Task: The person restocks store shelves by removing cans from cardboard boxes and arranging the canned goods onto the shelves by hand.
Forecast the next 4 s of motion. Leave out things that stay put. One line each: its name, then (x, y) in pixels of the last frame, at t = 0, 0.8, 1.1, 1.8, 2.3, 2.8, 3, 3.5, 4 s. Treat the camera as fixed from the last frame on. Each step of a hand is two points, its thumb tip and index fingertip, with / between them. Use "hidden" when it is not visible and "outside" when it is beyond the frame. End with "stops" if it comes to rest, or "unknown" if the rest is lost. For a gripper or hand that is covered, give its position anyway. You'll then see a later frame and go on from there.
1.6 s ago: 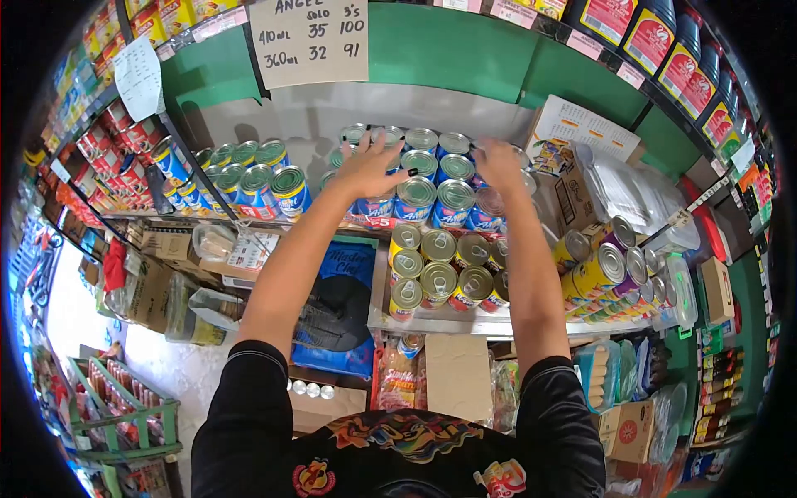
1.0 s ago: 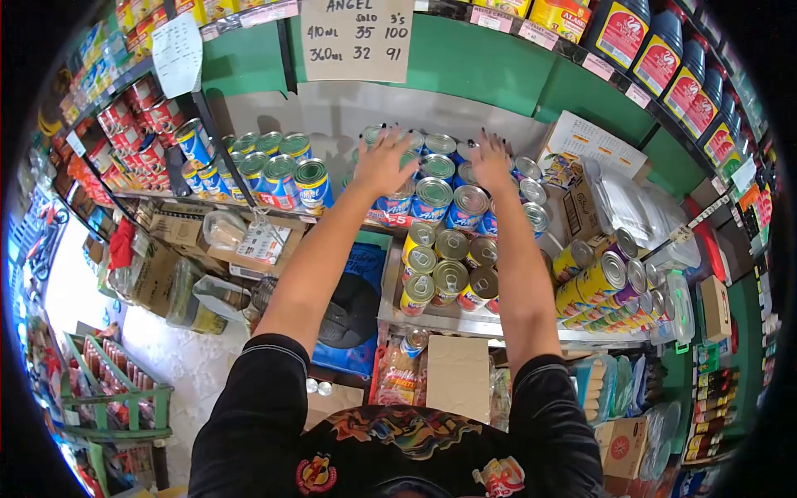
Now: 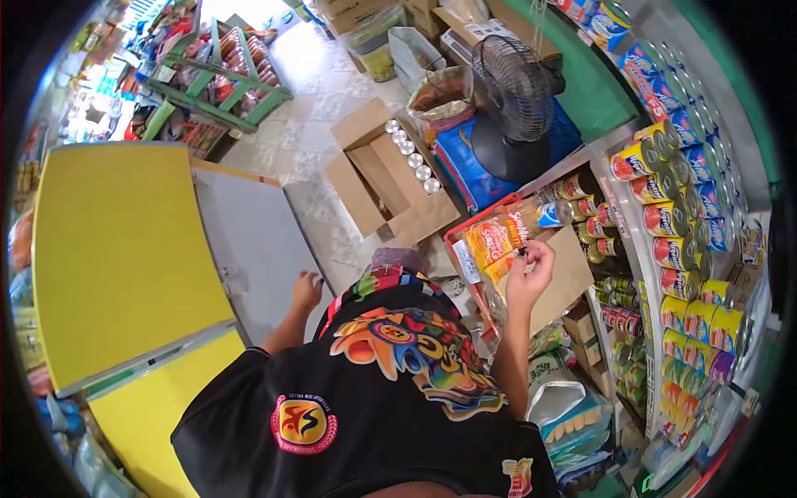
three-pack of blue Angel milk cans: (423, 173) (423, 173) (423, 173) (422, 171) (395, 171) (358, 160) (351, 163) (352, 154) (323, 194)
left hand: (321, 281)/(317, 274) (315, 198)/(316, 190) (328, 179)/(328, 174) (318, 228)/(319, 225) (349, 193)/(348, 189) (356, 163)/(350, 163) (340, 165)/(351, 170) (344, 147)/(347, 147) (322, 195)/(315, 195)
right hand: (521, 253)/(529, 243) (400, 193)/(416, 180) (408, 186)/(424, 176) (418, 175)/(426, 161) (397, 170)/(403, 162) (360, 163)/(367, 154) (348, 161)/(353, 146) (361, 160)/(373, 159) (398, 149)/(411, 140)

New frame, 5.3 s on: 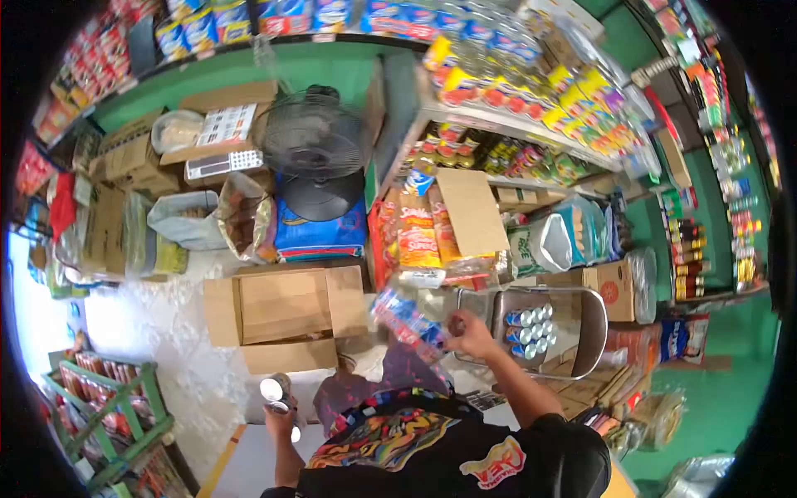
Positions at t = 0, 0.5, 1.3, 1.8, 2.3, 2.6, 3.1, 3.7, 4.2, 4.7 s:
three-pack of blue Angel milk cans: (279, 401) (343, 346) (492, 261) (473, 263) (469, 254) (446, 232) (429, 201) (416, 201) stops
three-pack of blue Angel milk cans: (410, 324) (511, 289) (532, 324) (540, 329) (477, 318) (442, 291) (417, 252) (413, 252) (421, 247) (420, 247)
left hand: (294, 410)/(269, 403) (361, 364)/(341, 350) (486, 291)/(475, 254) (480, 295)/(450, 269) (474, 289)/(449, 263) (439, 265)/(418, 231) (414, 217)/(404, 202) (401, 218)/(389, 203) (409, 211)/(395, 198) (405, 210)/(394, 198)
right hand: (444, 343)/(450, 323) (533, 311)/(531, 278) (555, 317)/(540, 290) (560, 305)/(543, 281) (553, 97)/(555, 67) (461, 15)/(463, 9) outside outside outside outside

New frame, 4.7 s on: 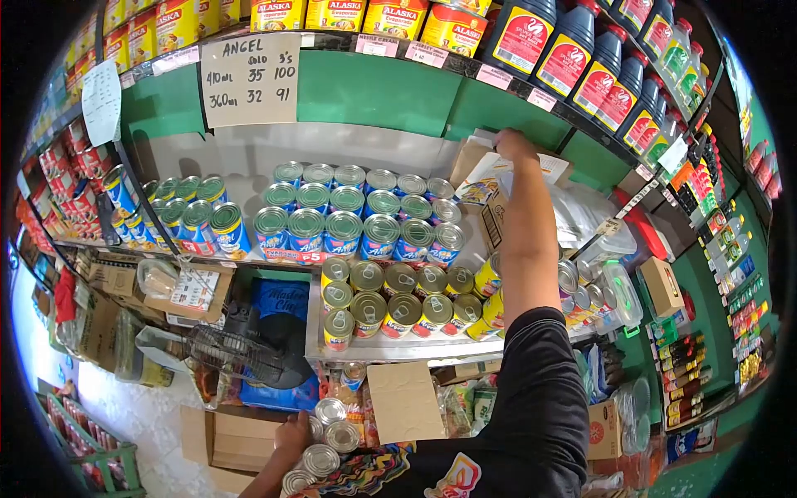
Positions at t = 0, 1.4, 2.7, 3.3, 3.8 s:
left hand: (309, 428)/(302, 415) (310, 419)/(305, 411) (313, 420)/(306, 408) (322, 428)/(312, 408) (326, 430)/(319, 423)
right hand: (499, 142)/(498, 137) (495, 137)/(496, 136) (520, 128)/(522, 120) (485, 150)/(490, 137) (344, 476)/(300, 465)

